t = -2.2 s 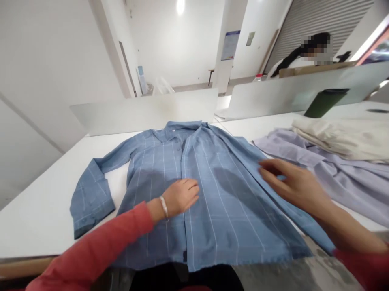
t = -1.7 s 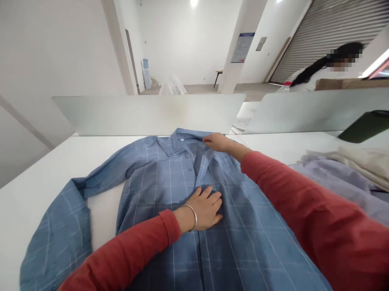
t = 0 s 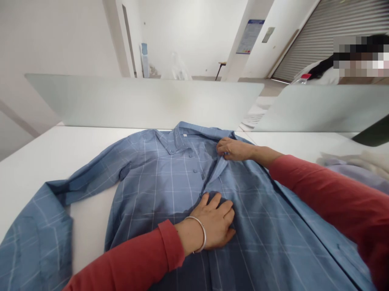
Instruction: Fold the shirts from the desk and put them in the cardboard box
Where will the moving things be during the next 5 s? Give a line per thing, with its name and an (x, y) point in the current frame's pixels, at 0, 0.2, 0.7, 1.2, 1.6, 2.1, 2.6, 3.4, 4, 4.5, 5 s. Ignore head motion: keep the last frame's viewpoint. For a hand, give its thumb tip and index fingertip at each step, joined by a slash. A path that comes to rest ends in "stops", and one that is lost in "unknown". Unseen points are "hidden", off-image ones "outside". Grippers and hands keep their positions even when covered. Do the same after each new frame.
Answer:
blue checked shirt: (198, 200) (196, 199) (195, 198) (195, 198) (194, 198) (193, 198) (194, 197) (193, 197) stops
right hand: (226, 156)/(223, 158) (213, 143)/(207, 144) (195, 150)/(194, 141) (207, 149)/(201, 148) (205, 146)/(204, 145) (187, 152)/(186, 148) (193, 143)/(191, 142) (186, 132)/(187, 132) (202, 144)/(199, 146) (206, 137)/(201, 138) (203, 132)/(197, 131)

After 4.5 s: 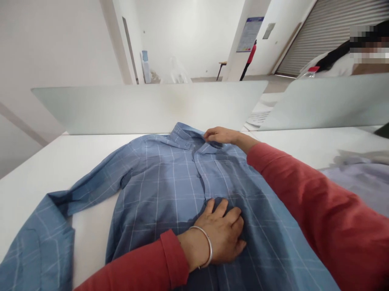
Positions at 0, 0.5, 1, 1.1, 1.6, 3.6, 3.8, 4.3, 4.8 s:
blue checked shirt: (196, 204) (195, 204) (198, 204) (198, 204) (197, 198) (201, 197) stops
left hand: (249, 244)/(243, 221) (249, 245)/(243, 221) (249, 243)/(242, 220) (249, 245)/(242, 221) (187, 139)/(195, 130) (193, 149)/(193, 149) stops
right hand: (209, 140)/(203, 140) (205, 134)/(199, 134) (192, 147)/(188, 148) (191, 149)/(189, 150) (193, 145)/(191, 143) (200, 126)/(201, 126) (194, 125)/(197, 127) (202, 125)/(201, 120) (196, 129)/(199, 128)

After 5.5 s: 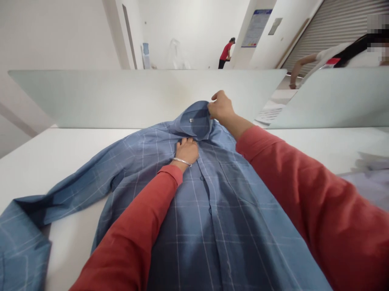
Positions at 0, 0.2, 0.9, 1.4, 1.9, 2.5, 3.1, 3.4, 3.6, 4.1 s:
blue checked shirt: (204, 202) (205, 201) (204, 200) (204, 200) (205, 215) (202, 219) outside (217, 258) (205, 229) (196, 213)
left hand: (195, 148)/(196, 146) (194, 148)/(196, 146) (196, 147)/(198, 146) (194, 148)/(194, 144) (177, 169)/(176, 155) unknown
right hand: (210, 106)/(211, 98) (213, 114)/(215, 107) (201, 135)/(195, 129) (199, 131)/(194, 128) unknown

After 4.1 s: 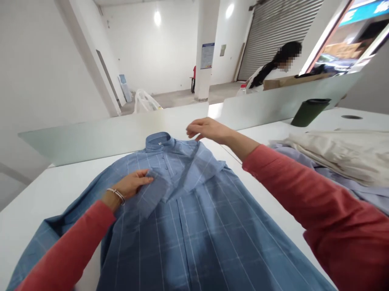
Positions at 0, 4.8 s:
blue checked shirt: (179, 210) (182, 199)
left hand: (155, 179)/(158, 176) (106, 174)/(106, 169)

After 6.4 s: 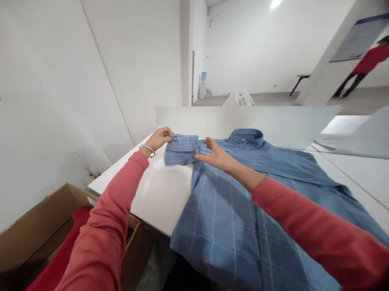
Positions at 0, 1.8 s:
blue checked shirt: (255, 194) (242, 199)
left hand: (173, 141)/(171, 137) (221, 140)/(220, 138)
right hand: (194, 156)/(205, 139) (288, 155)/(287, 155)

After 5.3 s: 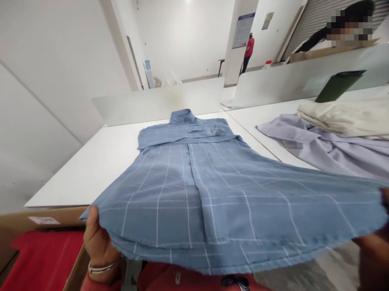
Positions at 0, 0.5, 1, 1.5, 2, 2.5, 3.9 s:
blue checked shirt: hidden (193, 167) (192, 146) (193, 149) (191, 150) (190, 150) (188, 147)

